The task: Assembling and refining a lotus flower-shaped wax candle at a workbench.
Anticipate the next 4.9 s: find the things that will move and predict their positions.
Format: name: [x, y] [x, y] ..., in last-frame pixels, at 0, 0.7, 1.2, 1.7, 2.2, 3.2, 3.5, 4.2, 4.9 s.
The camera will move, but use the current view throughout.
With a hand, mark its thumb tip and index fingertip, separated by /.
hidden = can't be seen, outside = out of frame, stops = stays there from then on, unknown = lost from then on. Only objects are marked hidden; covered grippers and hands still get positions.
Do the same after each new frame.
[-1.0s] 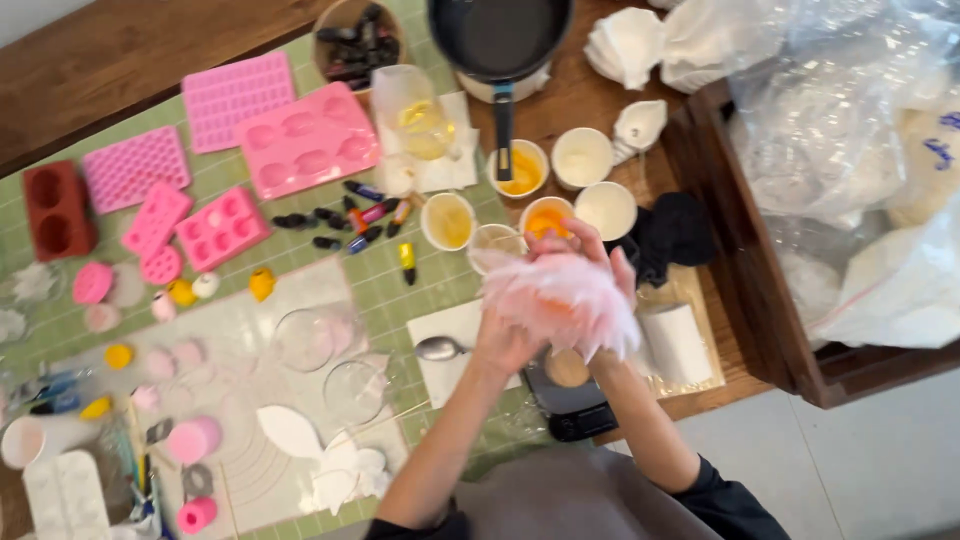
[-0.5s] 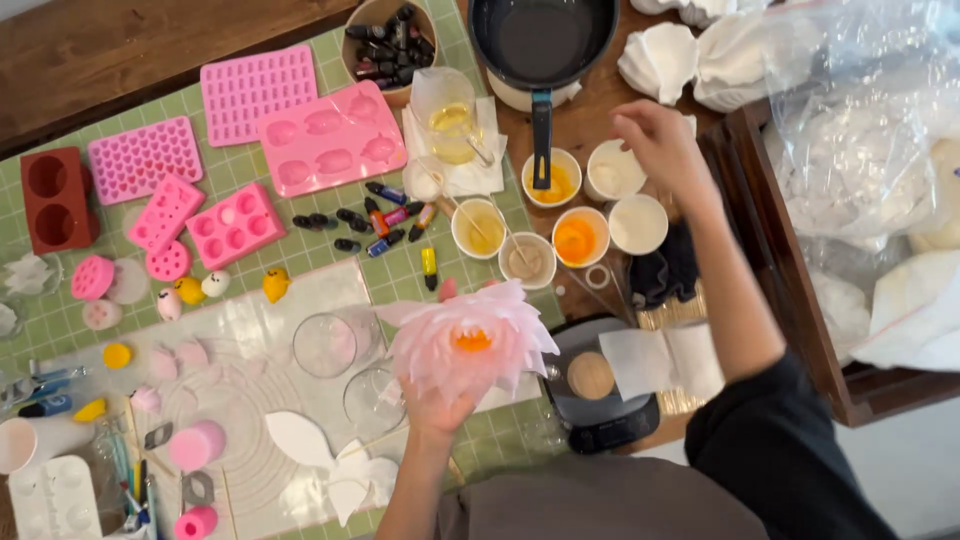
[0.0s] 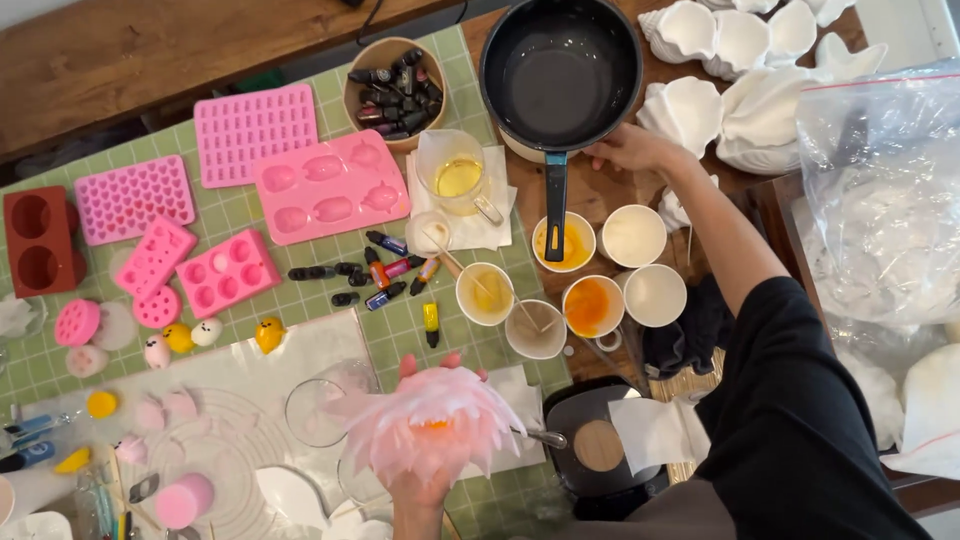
pink lotus wax candle: [429, 424] [418, 430] [424, 424] [427, 345] [397, 398] outside outside outside outside
black saucepan: [559, 78] [559, 78] [559, 78] [559, 78] [559, 78] [631, 358] [545, 504] [516, 450] [473, 516]
left hand: [378, 402]/[412, 359] [364, 415]/[397, 370] [364, 413]/[405, 366] [376, 336]/[415, 302] [339, 406]/[371, 360] outside outside outside outside
right hand: [585, 149]/[580, 145] [587, 163]/[593, 154] [596, 150]/[586, 151] [590, 150]/[586, 134] [551, 212]/[596, 228] [679, 449]/[669, 439] outside outside outside/[468, 517]

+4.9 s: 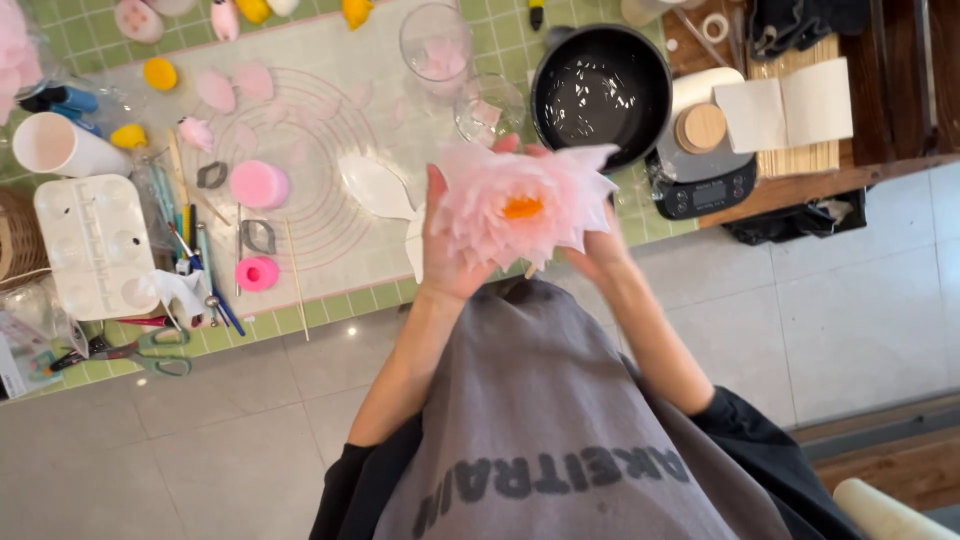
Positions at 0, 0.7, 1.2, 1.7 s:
pink lotus wax candle: [519, 204] [386, 259] [352, 268] [402, 226]
left hand: [429, 159]/[514, 138] [275, 253]/[351, 215] [217, 330]/[314, 252] [340, 189]/[375, 192]
right hand: [589, 178]/[563, 158] [424, 207]/[371, 209] [416, 234]/[356, 205] [434, 209]/[398, 222]

